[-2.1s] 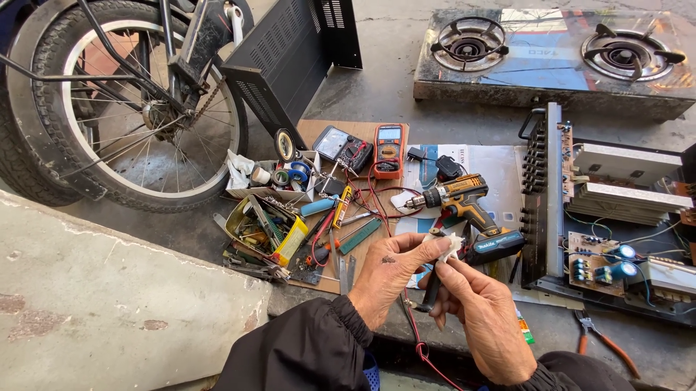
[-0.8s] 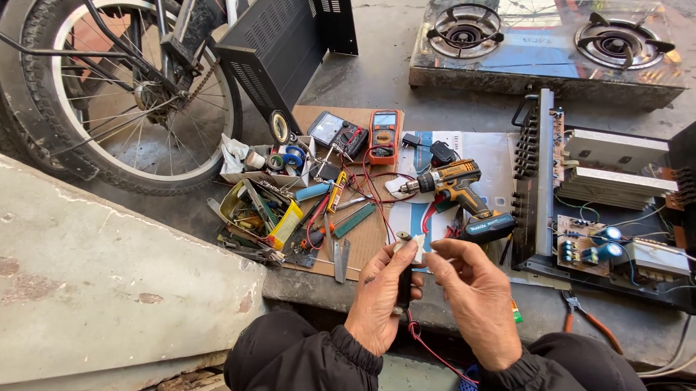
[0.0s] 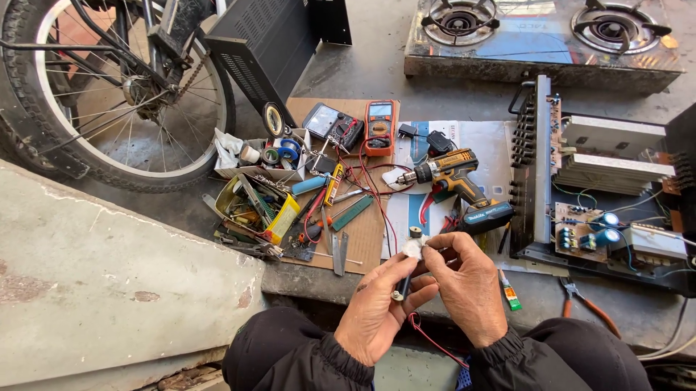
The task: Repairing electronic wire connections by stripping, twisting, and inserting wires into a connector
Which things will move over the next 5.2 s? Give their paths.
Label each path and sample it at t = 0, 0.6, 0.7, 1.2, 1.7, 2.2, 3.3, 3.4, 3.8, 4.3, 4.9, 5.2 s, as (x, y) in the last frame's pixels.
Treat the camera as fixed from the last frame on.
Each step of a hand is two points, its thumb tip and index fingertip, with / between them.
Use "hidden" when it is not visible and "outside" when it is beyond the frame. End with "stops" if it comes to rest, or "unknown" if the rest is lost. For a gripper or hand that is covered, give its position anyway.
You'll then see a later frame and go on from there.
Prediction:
black U-shaped handle: (407, 272) (413, 272) (415, 272) (413, 268) (418, 268) (422, 268) (428, 268) stops
small crumpled white tissue: (412, 249) (411, 251) (414, 251) (439, 240) (427, 241) (431, 238) (438, 241) (437, 241) (441, 241) (430, 237) (436, 243) (439, 243)
left hand: (412, 260)/(427, 251) (414, 266)/(428, 265) (416, 266)/(431, 264) (404, 264)/(428, 261) (408, 263)/(434, 263) (417, 264)/(432, 282) (425, 271)/(441, 283) (424, 271)/(441, 285) (423, 271)/(440, 285) (424, 270)/(441, 280) (428, 275)/(446, 282) (429, 274)/(445, 283)
right hand: (427, 256)/(428, 251) (423, 255)/(420, 250) (420, 259)/(420, 252) (452, 252)/(453, 232) (436, 246)/(429, 241) (432, 251)/(429, 246) (442, 249)/(438, 242) (441, 250)/(433, 245) (440, 254)/(441, 243) stops

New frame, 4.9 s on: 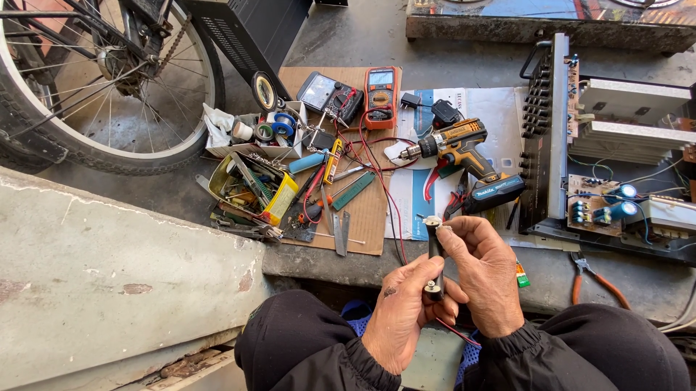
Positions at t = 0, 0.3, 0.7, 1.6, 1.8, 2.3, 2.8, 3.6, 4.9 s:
black U-shaped handle: (435, 256) (435, 257) (436, 258) (440, 268) (436, 267) (457, 292) (449, 285) (453, 283) (457, 298)
left hand: (434, 262)/(453, 268) (435, 261)/(452, 270) (437, 261)/(449, 278) (436, 269)/(459, 258) (427, 265)/(460, 262) (448, 290)/(477, 316) (412, 268)/(422, 249) (434, 299)/(436, 261) (446, 319)/(443, 289)
right hand: (445, 237)/(446, 230) (448, 235)/(446, 232) (449, 236)/(445, 232) (464, 227)/(455, 226) (458, 230)/(454, 217) (478, 272)/(447, 258) (474, 296)/(469, 260) (459, 312)/(461, 275) (465, 323)/(461, 283)

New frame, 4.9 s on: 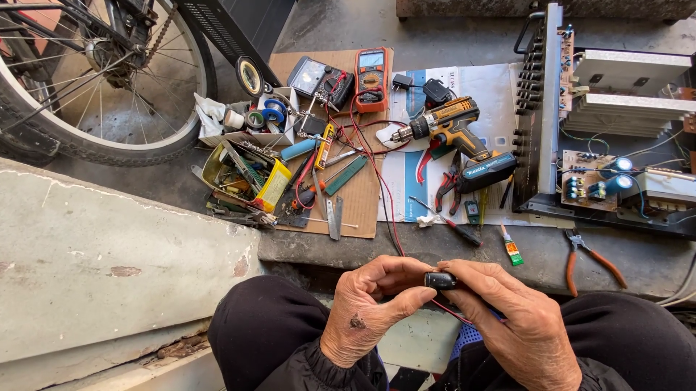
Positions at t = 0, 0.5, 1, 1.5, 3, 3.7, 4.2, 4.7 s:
black U-shaped handle: (440, 281) (437, 279) (436, 294) (449, 317) (441, 320) (450, 285) (492, 261) (486, 263)
left hand: (427, 302)/(426, 272) (424, 297)/(423, 270) (429, 297)/(422, 251) (425, 288)/(426, 262) (423, 288)/(421, 271) (411, 268)/(410, 241) (411, 242)/(410, 231) (418, 218)/(417, 216)
right hand: (450, 306)/(445, 266) (442, 306)/(437, 266) (452, 291)/(441, 264) (452, 283)/(436, 282) (443, 282)/(432, 296) (465, 271)/(438, 258) (511, 252)/(483, 246) (513, 241)/(487, 235)

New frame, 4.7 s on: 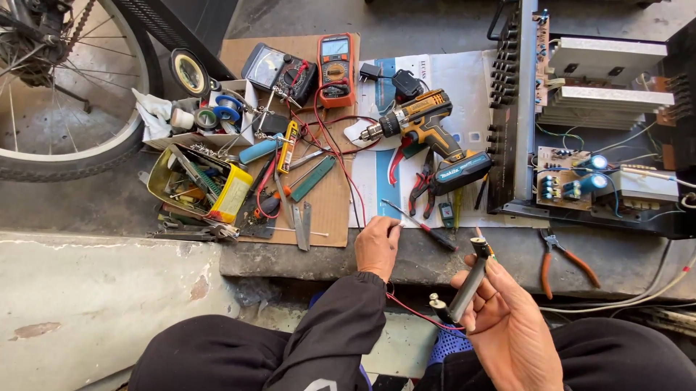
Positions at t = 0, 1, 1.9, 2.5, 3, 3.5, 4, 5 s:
black U-shaped handle: (469, 288) (422, 323) (411, 316) (409, 321) stops
small crumpled white tissue: (400, 259) (387, 299) (396, 306) (396, 310) (395, 311) stops
left hand: (398, 228)/(396, 225) (378, 316)/(392, 293) (383, 325)/(395, 298) (385, 328)/(395, 302) (384, 328)/(393, 309) (379, 323)/(390, 307) stops
right hand: (497, 264)/(470, 255) (429, 351)/(434, 313) (417, 343)/(416, 305) (414, 345)/(410, 311) (414, 346)/(409, 310) (416, 348)/(413, 312) stops

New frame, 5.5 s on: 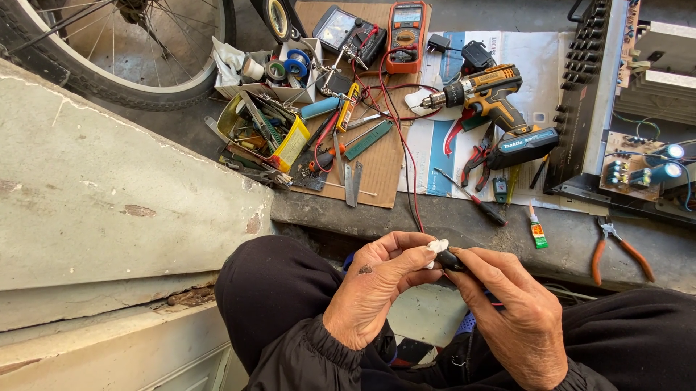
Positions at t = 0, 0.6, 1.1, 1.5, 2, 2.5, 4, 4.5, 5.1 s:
black U-shaped handle: (450, 261) (452, 261) (452, 256) (468, 245) (482, 227) (485, 221) (469, 258) (465, 259) (457, 277)
small crumpled white tissue: (436, 249) (439, 250) (438, 244) (435, 208) (449, 167) (476, 205) stops
left hand: (426, 252)/(433, 242) (429, 253)/(435, 243) (427, 247)/(435, 239) (424, 214)/(429, 205) (433, 181)/(433, 180) (432, 205)/(434, 200) (456, 275)/(455, 243) (450, 272)/(449, 248) (448, 261)/(447, 243)
right hand: (456, 284)/(458, 251) (457, 284)/(457, 251) (458, 282)/(463, 248) (471, 269)/(478, 238) (486, 244)/(490, 216) (488, 236)/(494, 209) (472, 283)/(473, 244) (470, 283)/(466, 245) (464, 271)/(452, 248)

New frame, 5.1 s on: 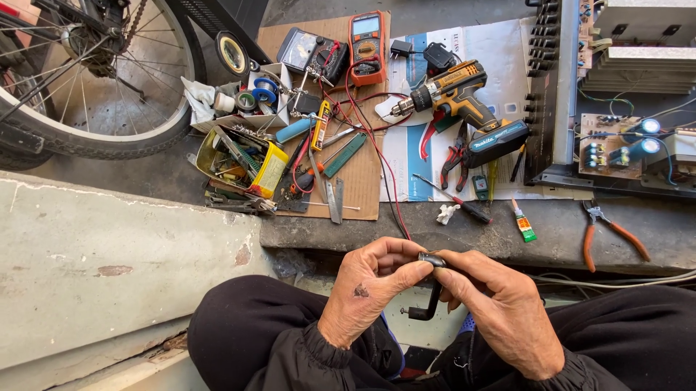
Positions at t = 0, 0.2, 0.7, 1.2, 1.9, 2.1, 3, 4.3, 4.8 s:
black U-shaped handle: (435, 289) (434, 291) (434, 298) (444, 310) (445, 320) (445, 323) (437, 328) (422, 295) (421, 296)
left hand: (422, 274)/(422, 255) (422, 273)/(419, 256) (431, 283)/(426, 247) (419, 286)/(414, 250) (419, 293)/(416, 274) (418, 294)/(418, 273) (415, 298)/(419, 277) (405, 317)/(403, 286) (407, 316)/(405, 287)
right hand: (442, 281)/(429, 258) (442, 280)/(430, 259) (447, 268)/(431, 261) (449, 277)/(433, 269) (449, 290)/(431, 278) (448, 290)/(429, 280) (435, 293)/(420, 294) (437, 317)/(427, 282) (435, 318)/(425, 283)

